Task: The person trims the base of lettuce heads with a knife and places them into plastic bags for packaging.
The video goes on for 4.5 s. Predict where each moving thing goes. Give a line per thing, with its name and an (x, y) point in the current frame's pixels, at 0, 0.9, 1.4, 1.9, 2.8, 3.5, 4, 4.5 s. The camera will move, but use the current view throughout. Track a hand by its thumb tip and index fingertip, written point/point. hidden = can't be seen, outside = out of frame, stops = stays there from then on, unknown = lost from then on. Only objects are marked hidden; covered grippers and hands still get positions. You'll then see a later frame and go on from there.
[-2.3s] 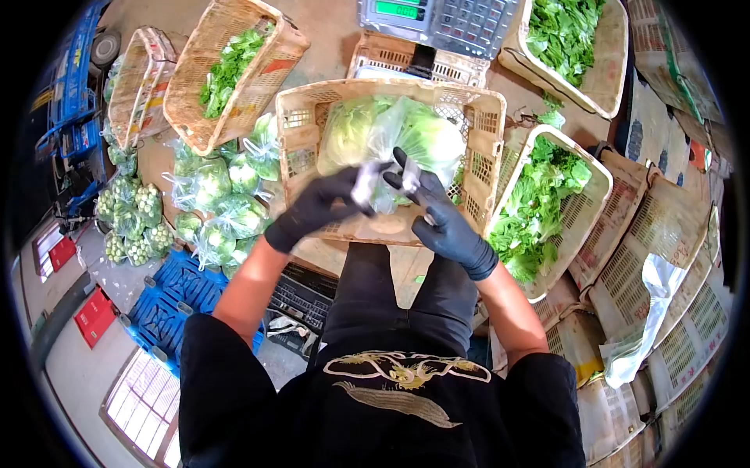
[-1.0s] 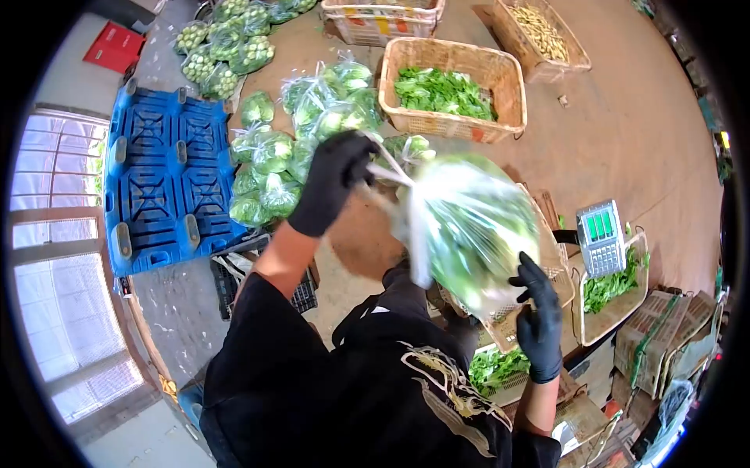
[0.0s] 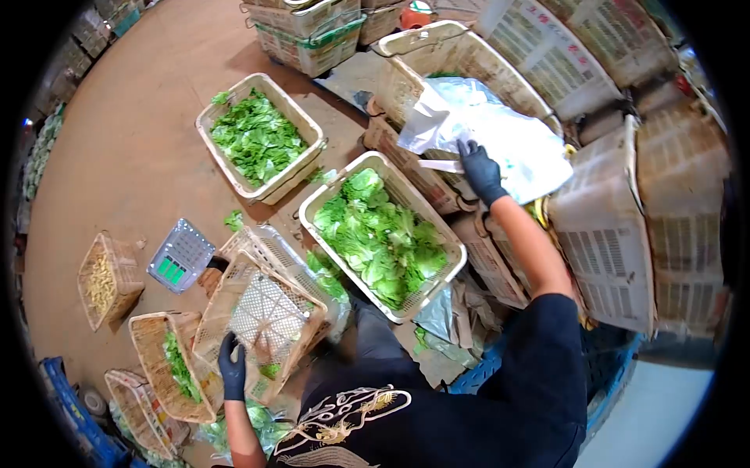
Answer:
clear plastic bag: (492, 135) (225, 324) (179, 443) (219, 457) (268, 386) (238, 388) (226, 387) (239, 361)
knife with wooden handle: hidden (337, 221) (221, 364) (223, 389) (288, 348) (221, 351) (258, 361) (258, 342)
left hand: (240, 347)/(231, 333) (150, 360)/(150, 354) outside/(159, 461) outside (255, 422)/(248, 424) (184, 390)/(173, 380) (180, 425)/(189, 426) (257, 369)/(261, 363)
right hand: (469, 159)/(465, 149) (327, 240)/(319, 231) (228, 397)/(223, 387) (228, 407)/(230, 401) (284, 365)/(281, 358) (214, 365)/(198, 331) (276, 356)/(246, 357) (261, 343)/(252, 342)

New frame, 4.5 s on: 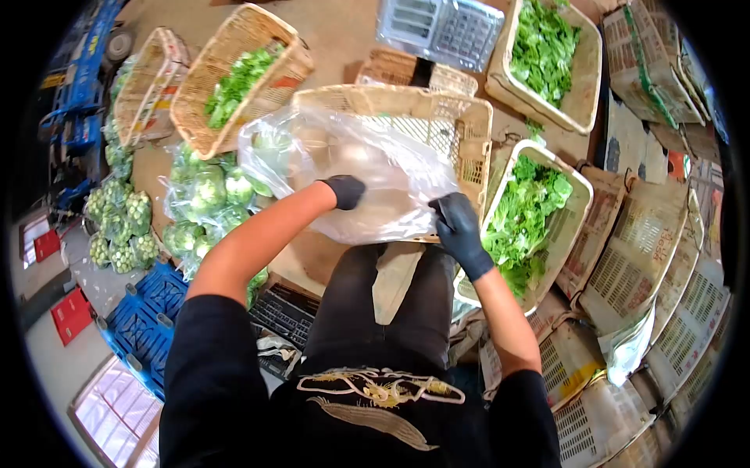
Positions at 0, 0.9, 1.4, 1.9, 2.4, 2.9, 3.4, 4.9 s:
clear plastic bag: (352, 173) (387, 170) (426, 162) stops
knife with wooden handle: (442, 213) (431, 139) (528, 250) (491, 281) (497, 257) (496, 254) (503, 270) (613, 396)
green lettuce head: hidden hidden hidden (543, 240) (515, 242) (519, 242) (520, 248) (626, 373)
left hand: (350, 199)/(358, 196) (337, 172)/(353, 174) (551, 234)/(554, 235) (538, 244)/(537, 241) (489, 229)/(482, 224) (491, 237)/(488, 235) (486, 236)/(483, 237) (602, 324)/(601, 328)
right hand: (441, 217)/(437, 205) (429, 148)/(427, 127) (514, 252)/(519, 234) (485, 275)/(486, 273) (492, 252)/(496, 251) (491, 252)/(498, 250) (495, 268)/(501, 261) (611, 374)/(623, 365)

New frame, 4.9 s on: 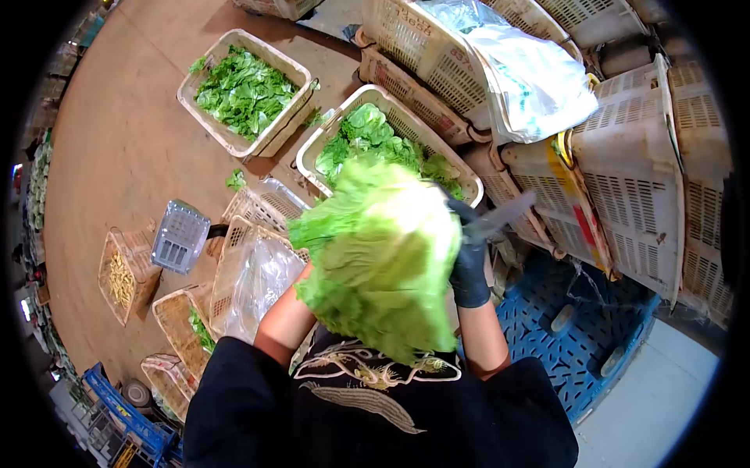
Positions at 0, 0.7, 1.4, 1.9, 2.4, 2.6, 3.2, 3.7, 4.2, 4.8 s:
knife with wooden handle: (492, 222) (415, 302) (481, 229) (503, 223) (423, 258) (388, 272) (321, 297) (415, 265) (402, 196) (398, 182)
green lettuce head: (381, 255) (353, 296) (385, 256) (392, 241) (503, 253) (474, 247) (255, 342) (274, 277) (257, 274) (257, 274)
left hand: (377, 220)/(396, 209) (378, 239)/(401, 233) (390, 218)/(415, 219) (381, 203)/(407, 204) (414, 190)/(409, 168) (432, 239)/(430, 196) (228, 324)/(235, 314) (257, 261)/(259, 254) (364, 195)/(362, 194) (371, 190)/(361, 194)
right hand: (438, 229)/(436, 204) (425, 320)/(443, 277) (450, 244)/(455, 236) (477, 222)/(467, 215) (518, 224)/(508, 210) (481, 216)/(468, 205) (314, 307)/(311, 300) (405, 268)/(404, 265) (393, 197)/(398, 192) (392, 185)/(392, 184)

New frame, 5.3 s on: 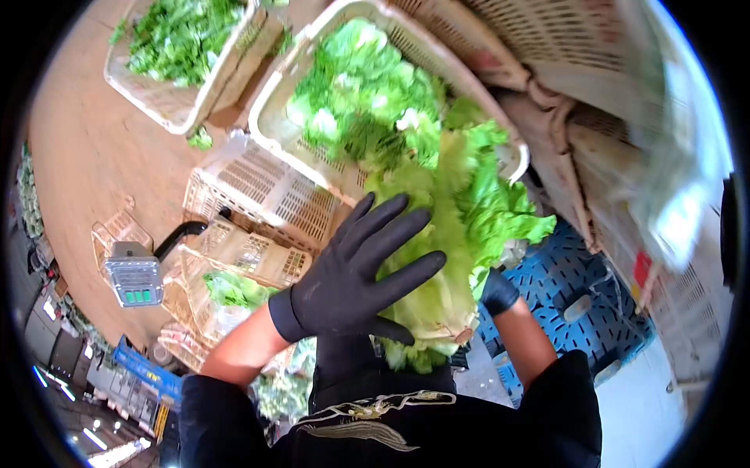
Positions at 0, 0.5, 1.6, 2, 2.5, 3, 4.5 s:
clear plastic bag: (234, 307) (234, 307) (234, 307) (234, 307) (234, 307) (234, 307) (296, 293)
knife with wooden handle: (449, 200) (530, 365) outside outside (552, 448) (521, 451) hidden
green lettuce head: (439, 240) (309, 366) outside (327, 435) (479, 425) (478, 418) (300, 317)
left hand: (408, 330)/(440, 246) (343, 370)/(387, 357) outside outside outside/(431, 467) outside/(466, 459) (283, 355)/(269, 347)
right hand: (444, 277)/(431, 246) (513, 380)/(523, 365) outside outside (517, 461)/(512, 442) (511, 464)/(505, 447) (296, 337)/(281, 338)

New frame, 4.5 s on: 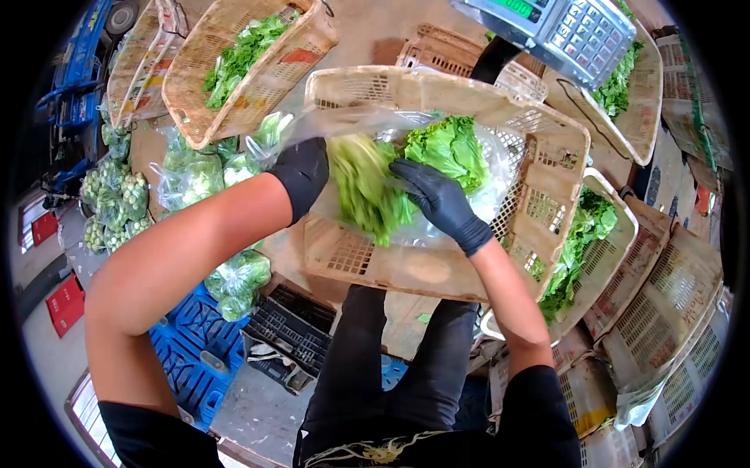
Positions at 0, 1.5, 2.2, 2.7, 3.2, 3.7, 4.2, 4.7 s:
clear plastic bag: (428, 175) (359, 83) stops
knife with wooden handle: hidden (475, 295) (505, 300) (521, 317) (554, 358) hidden (605, 449) hidden
green lettuce head: (366, 185) (309, 79) stops
green lettuce head: hidden (494, 265) (511, 269) (553, 343) (711, 327) hidden hidden hidden
left hand: (323, 170)/(335, 145) (495, 247)/(480, 247) (504, 263)/(493, 258) (580, 345)/(592, 312) (710, 315)/(684, 335) (671, 415)/(646, 408) unknown
right hand: (410, 188)/(401, 165) (473, 284)/(475, 287) (498, 292)/(499, 291) (519, 363)/(529, 353) (609, 434)/(614, 420) unknown

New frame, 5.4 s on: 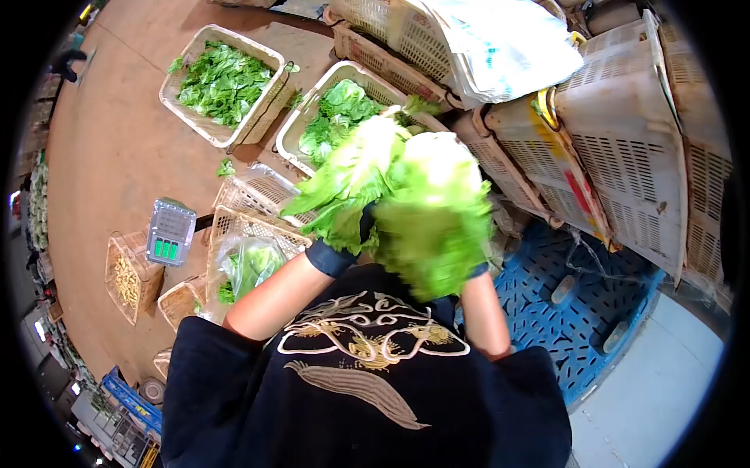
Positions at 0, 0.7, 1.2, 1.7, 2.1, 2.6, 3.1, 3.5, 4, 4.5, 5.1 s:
clear plastic bag: (250, 267) (250, 267) (233, 287) (250, 271) (261, 274) (256, 283) (240, 295) (241, 284) (257, 281) (255, 283) (263, 271)
knife with wooden handle: hidden hidden (225, 254) (250, 259) (269, 277) (267, 270) (228, 251) (235, 274) (235, 255) (233, 262) (228, 307)
green lettuce head: (234, 281) (234, 281) (234, 281) (234, 281) (234, 281) (234, 281) (233, 300) (233, 288) (249, 286) stops
green lettuce head: (436, 211) (324, 263) (187, 354) (239, 296) (243, 279) (242, 286) (236, 284) (245, 275) (266, 263) stops
left hand: (375, 195)/(396, 182) (312, 266)/(301, 212) (195, 343)/(195, 340) (247, 280)/(253, 270) (242, 274)/(241, 263) (230, 308)/(229, 309) (207, 355)/(204, 350) (245, 292)/(243, 281) (272, 313)/(267, 307) (253, 322)/(250, 324) (252, 300)/(248, 301)
right hand: (463, 184)/(443, 176) (348, 229)/(336, 216) (223, 271)/(229, 259) (254, 279)/(245, 275) (266, 298)/(265, 293) (265, 285)/(269, 285) (231, 277)/(230, 271) (241, 295)/(240, 292) (238, 271)/(239, 257) (242, 269)/(232, 256) (233, 308)/(228, 299)

